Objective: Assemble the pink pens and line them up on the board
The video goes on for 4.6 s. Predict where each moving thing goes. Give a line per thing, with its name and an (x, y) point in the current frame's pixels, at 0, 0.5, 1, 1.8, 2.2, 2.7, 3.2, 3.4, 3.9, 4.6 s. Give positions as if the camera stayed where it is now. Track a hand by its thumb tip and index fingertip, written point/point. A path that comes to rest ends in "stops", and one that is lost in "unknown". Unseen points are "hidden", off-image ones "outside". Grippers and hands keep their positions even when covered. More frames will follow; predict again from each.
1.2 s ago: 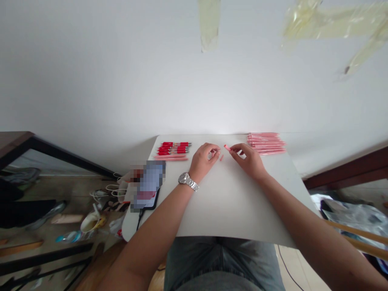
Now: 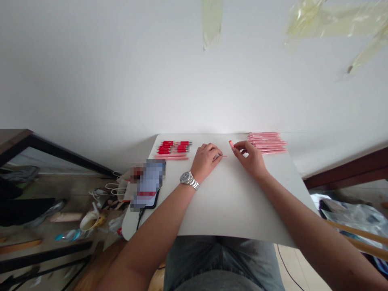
pink pen upper barrel: (232, 145) (232, 146) (230, 147) (228, 149) (227, 150) (226, 150) (226, 150) (226, 151) (228, 151) (233, 148)
small pink clicker plunger: (224, 156) (215, 146) (213, 145) (216, 146) (217, 147) (219, 149) (221, 150) hidden hidden hidden
left hand: (222, 157)/(222, 157) (215, 148)/(216, 149) (213, 145)/(213, 145) (216, 146)/(216, 145) (217, 147)/(217, 147) (220, 150)/(220, 149) (221, 151)/(221, 149) (221, 151)/(221, 149) (221, 151)/(221, 148) (207, 146)/(208, 145)
right hand: (234, 149)/(235, 148) (234, 149)/(234, 147) (233, 150)/(232, 149) (231, 152)/(229, 151) (231, 152)/(229, 151) (231, 153)/(228, 151) (230, 153)/(228, 151) (230, 154)/(227, 152) (230, 153)/(228, 152) (233, 150)/(234, 147)

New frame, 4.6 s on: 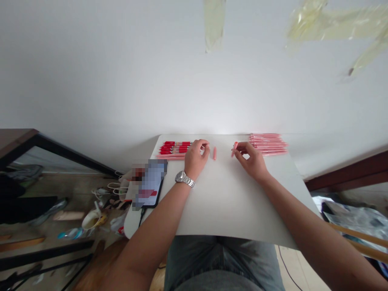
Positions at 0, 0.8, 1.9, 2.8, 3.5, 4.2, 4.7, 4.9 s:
left hand: (208, 147)/(210, 146) (204, 145)/(205, 146) (204, 145)/(205, 146) (205, 146)/(206, 147) (205, 146)/(206, 147) (206, 150)/(207, 149) (204, 151)/(206, 150) (204, 152)/(204, 153)
right hand: (235, 151)/(235, 148) (239, 148)/(244, 140) (240, 148)/(245, 141) (238, 149)/(241, 144) (240, 147)/(244, 141) (238, 149)/(239, 140) (236, 150)/(239, 145) (236, 150)/(238, 145)

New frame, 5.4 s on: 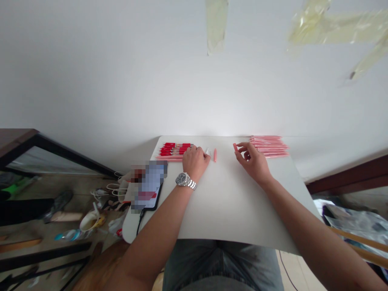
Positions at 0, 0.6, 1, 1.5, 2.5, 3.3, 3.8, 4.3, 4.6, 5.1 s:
pink pen upper barrel: (236, 149) (235, 149) (233, 150) (230, 153) (230, 156) (229, 156) (229, 155) (229, 155) (230, 153) (230, 152)
white ink refill: (207, 152) (210, 149) (211, 151) (212, 150) (213, 146) (221, 151) (222, 150) (222, 149) stops
left hand: (205, 155)/(204, 158) (209, 151)/(207, 154) (210, 148)/(210, 150) (212, 146)/(210, 149) (210, 142)/(207, 145) (223, 152)/(221, 153) (223, 152)/(222, 153) (217, 150)/(217, 148) (209, 153)/(211, 149) (211, 155)/(212, 151)
right hand: (236, 152)/(238, 147) (236, 152)/(238, 147) (234, 155)/(236, 147) (232, 158)/(232, 152) (231, 159)/(230, 157) (231, 159)/(228, 156) (231, 159)/(228, 156) (232, 158)/(229, 155) (233, 157)/(231, 153) (233, 157)/(231, 153)

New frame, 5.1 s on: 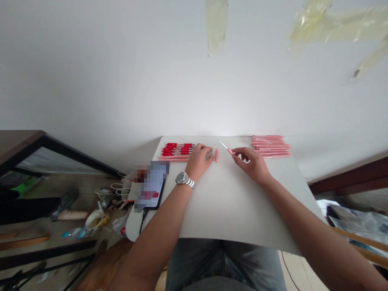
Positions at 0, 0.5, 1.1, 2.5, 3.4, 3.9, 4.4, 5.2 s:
small metal spring: (212, 155) (212, 153) (215, 146) (215, 145) (217, 147) (217, 146) (217, 145) (222, 142)
left hand: (212, 155)/(213, 151) (212, 153)/(213, 152) (216, 148)/(213, 147) (214, 145)/(213, 144) (217, 147)/(217, 147) (218, 148)/(218, 147) (217, 147)/(218, 146) (216, 153)/(219, 152)

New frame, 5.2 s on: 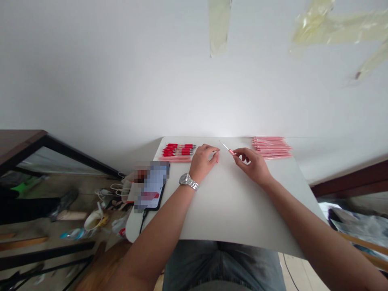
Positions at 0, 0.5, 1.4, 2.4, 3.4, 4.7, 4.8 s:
pink pen lower barrel with tip: (218, 158) (217, 156) (212, 147) (206, 143) (209, 142) (219, 148) (219, 148)
left hand: (217, 154)/(220, 153) (220, 156)/(220, 155) (216, 150)/(216, 144) (208, 141)/(205, 141) (210, 142)/(208, 141) (220, 149)/(218, 148) (221, 149)/(219, 149)

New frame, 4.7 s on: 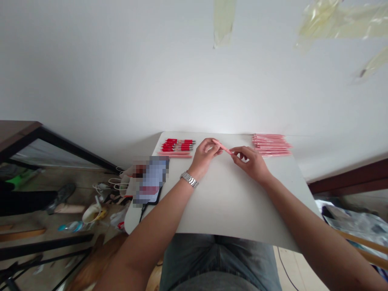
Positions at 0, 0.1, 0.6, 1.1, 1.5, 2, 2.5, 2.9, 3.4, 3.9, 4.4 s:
right hand: (234, 156)/(230, 153) (234, 157)/(230, 153) (235, 155)/(230, 152) (236, 153)/(230, 151) (236, 153)/(230, 150) (234, 154)/(235, 150) (237, 151)/(235, 153) (234, 154)/(235, 148) (238, 151)/(236, 153) (235, 153)/(237, 145) (236, 151)/(236, 151)

